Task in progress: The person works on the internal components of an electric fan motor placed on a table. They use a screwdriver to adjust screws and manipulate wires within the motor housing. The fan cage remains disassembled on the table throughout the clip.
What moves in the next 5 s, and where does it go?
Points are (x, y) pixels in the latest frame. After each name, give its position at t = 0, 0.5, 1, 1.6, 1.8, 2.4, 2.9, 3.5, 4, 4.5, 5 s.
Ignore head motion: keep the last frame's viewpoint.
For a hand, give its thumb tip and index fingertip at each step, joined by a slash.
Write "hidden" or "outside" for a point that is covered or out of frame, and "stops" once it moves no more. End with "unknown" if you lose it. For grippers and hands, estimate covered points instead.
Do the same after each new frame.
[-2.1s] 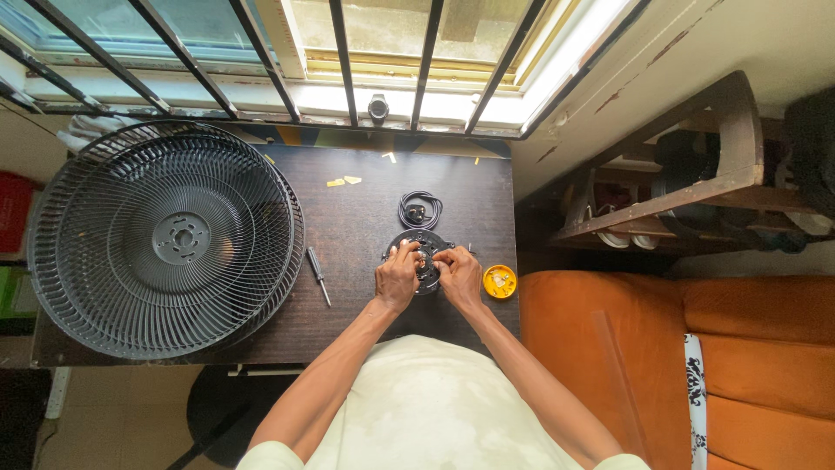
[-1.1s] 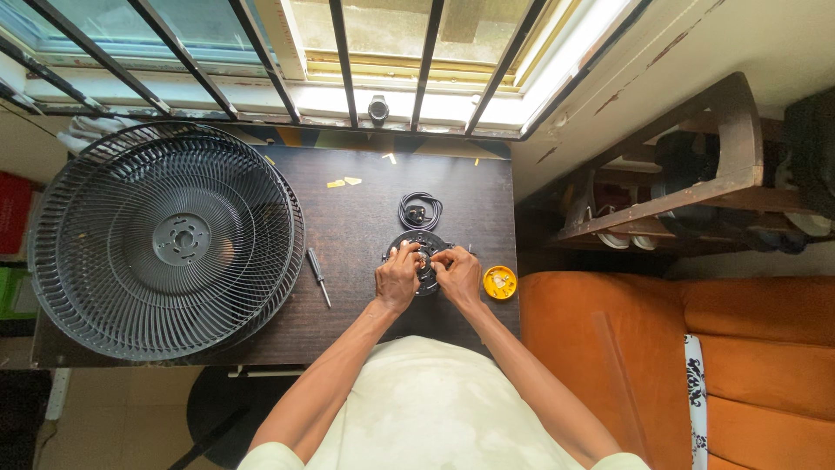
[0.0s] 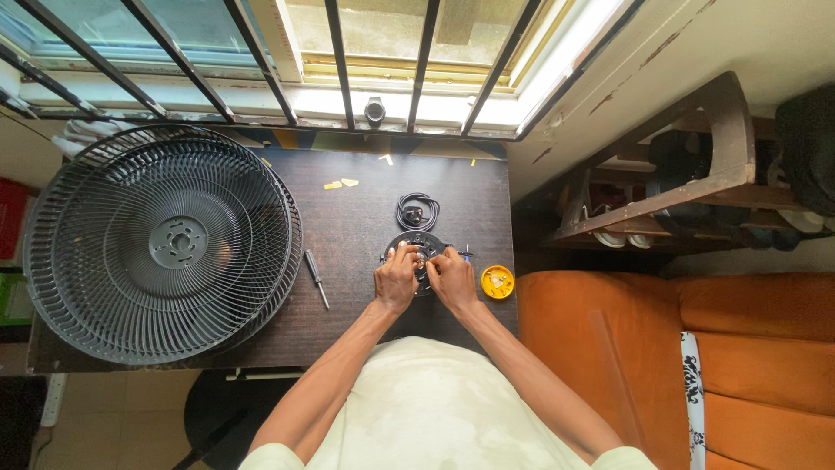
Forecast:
left hand: (415, 262)/(415, 257) (414, 262)/(415, 256) (416, 263)/(415, 256) (413, 262)/(415, 257) (415, 263)/(415, 257) (414, 262)/(415, 258) (415, 262)/(416, 257) (414, 262)/(415, 258) (416, 262)/(417, 257) (397, 265)/(396, 240) (395, 284)/(384, 260)
right hand: (428, 263)/(431, 262) (427, 261)/(436, 266) (438, 263)/(436, 259) (430, 264)/(432, 262) (430, 263)/(433, 262) (432, 266)/(432, 263) (431, 267)/(433, 263) (429, 264)/(435, 264) (445, 257)/(445, 259) (436, 275)/(460, 259) (441, 268)/(447, 236)

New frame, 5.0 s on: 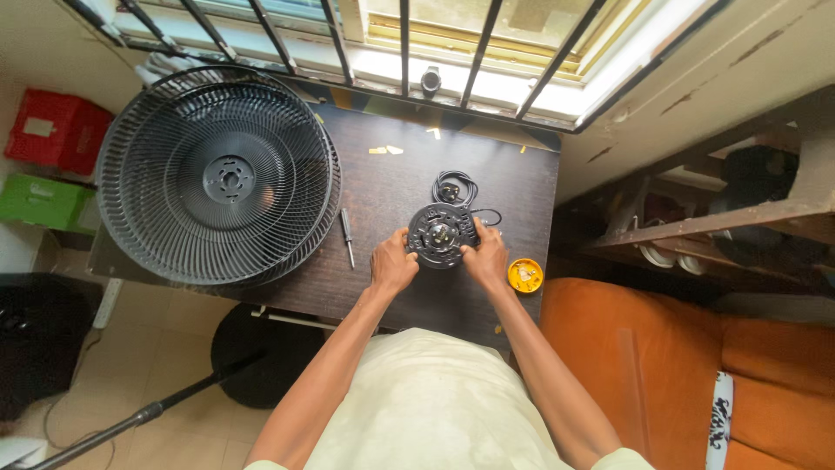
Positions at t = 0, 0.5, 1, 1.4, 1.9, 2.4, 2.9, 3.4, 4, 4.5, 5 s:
black round fan motor with cord: (441, 236) (445, 234) (455, 240) (450, 240) (452, 242) (458, 238) (458, 238) (444, 236) (436, 229) (427, 225) (427, 225)
small silver screw: hidden hidden hidden hidden hidden (501, 261) (446, 266) hidden hidden hidden (444, 250)
left hand: (413, 255)/(407, 229) (425, 263)/(409, 250) (450, 274)/(414, 236) (452, 281)/(417, 246) (452, 291)/(420, 247) (457, 268)/(448, 256) (443, 269)/(444, 264) (408, 234)/(409, 196) (407, 259)/(372, 216) (419, 243)/(421, 241) (440, 247)/(439, 247)
right hand: (463, 248)/(476, 217) (494, 257)/(501, 254) (534, 295)/(553, 281) (528, 296)/(545, 275) (533, 285)/(534, 284) (503, 261)/(499, 264) (450, 264)/(446, 272) (471, 247)/(468, 248) (446, 199)/(442, 199) (459, 221)/(453, 225) (450, 249)/(445, 256)

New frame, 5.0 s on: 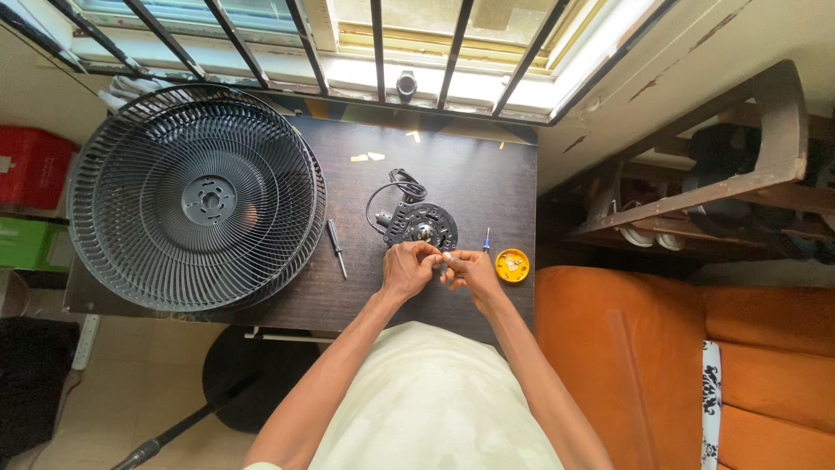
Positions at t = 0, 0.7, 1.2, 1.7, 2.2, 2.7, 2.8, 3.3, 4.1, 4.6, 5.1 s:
left hand: (436, 255)/(436, 255) (427, 254)/(429, 264) (416, 239)/(418, 230) (423, 237)/(426, 230) stops
right hand: (446, 256)/(442, 263) (434, 256)/(433, 254) (452, 247)/(451, 246) (449, 247)/(448, 246) (448, 245)/(447, 244) (445, 247)/(445, 247) (446, 244)/(445, 245) (444, 242)/(444, 239) (439, 243)/(443, 243) (439, 237)/(445, 242) (440, 244)/(441, 242)

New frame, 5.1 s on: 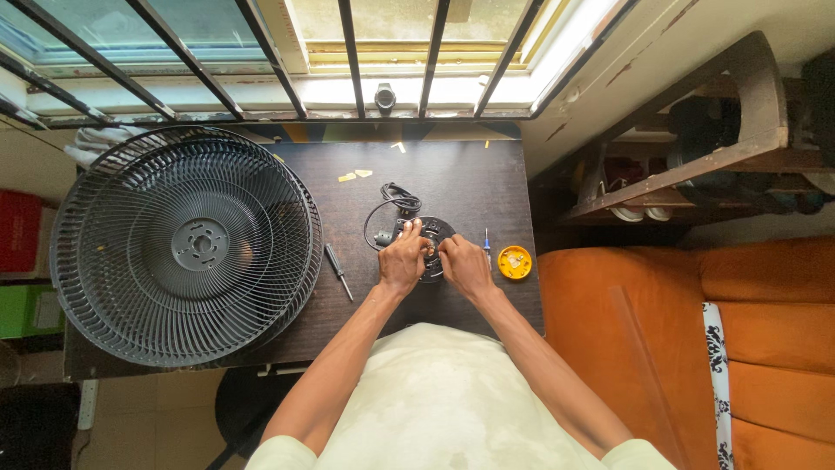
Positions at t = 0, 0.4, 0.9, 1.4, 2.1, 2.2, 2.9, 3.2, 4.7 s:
black-handled screwdriver: (338, 270) (338, 270) (338, 270) (338, 270) (342, 257) (354, 255) (482, 252) (485, 253) (453, 242)
left hand: (423, 246)/(424, 243) (423, 248)/(424, 243) (396, 255)/(394, 240) (343, 292)/(339, 289) (357, 277)/(352, 279) (363, 278)/(361, 278) (452, 275)/(450, 267) (458, 274)/(454, 264) (437, 269)/(432, 253)
right hand: (441, 253)/(442, 250) (434, 251)/(444, 254) (446, 243)/(446, 255) (386, 269)/(390, 277) (416, 272)/(414, 279) (409, 271)/(408, 277) (473, 253)/(470, 249) (478, 255)/(473, 250) (449, 248)/(450, 239)

